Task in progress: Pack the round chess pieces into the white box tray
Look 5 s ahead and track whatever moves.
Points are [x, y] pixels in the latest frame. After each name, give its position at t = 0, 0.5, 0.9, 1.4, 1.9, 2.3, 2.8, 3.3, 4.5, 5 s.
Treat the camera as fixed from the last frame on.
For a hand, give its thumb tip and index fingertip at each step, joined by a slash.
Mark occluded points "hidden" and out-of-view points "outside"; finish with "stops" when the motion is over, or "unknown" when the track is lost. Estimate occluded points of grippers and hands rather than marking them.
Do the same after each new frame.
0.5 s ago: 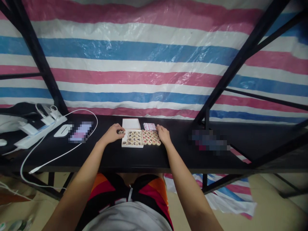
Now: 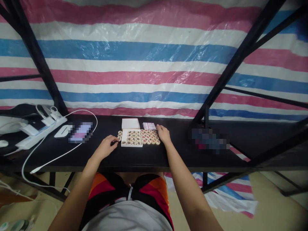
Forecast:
left hand: [118, 142]/[119, 141] [118, 142]/[121, 139] [128, 142]/[125, 143] [126, 143]/[126, 142] [126, 143]/[126, 143] [117, 141]/[117, 143] [118, 140]/[117, 147] [121, 142]/[119, 147] [130, 148]/[133, 145] [130, 147]/[133, 144]
right hand: [158, 125]/[155, 128] [159, 125]/[156, 128] [159, 125]/[156, 128] [158, 126]/[156, 128] [166, 127]/[163, 123] [165, 127]/[162, 125] [163, 128]/[160, 125] stops

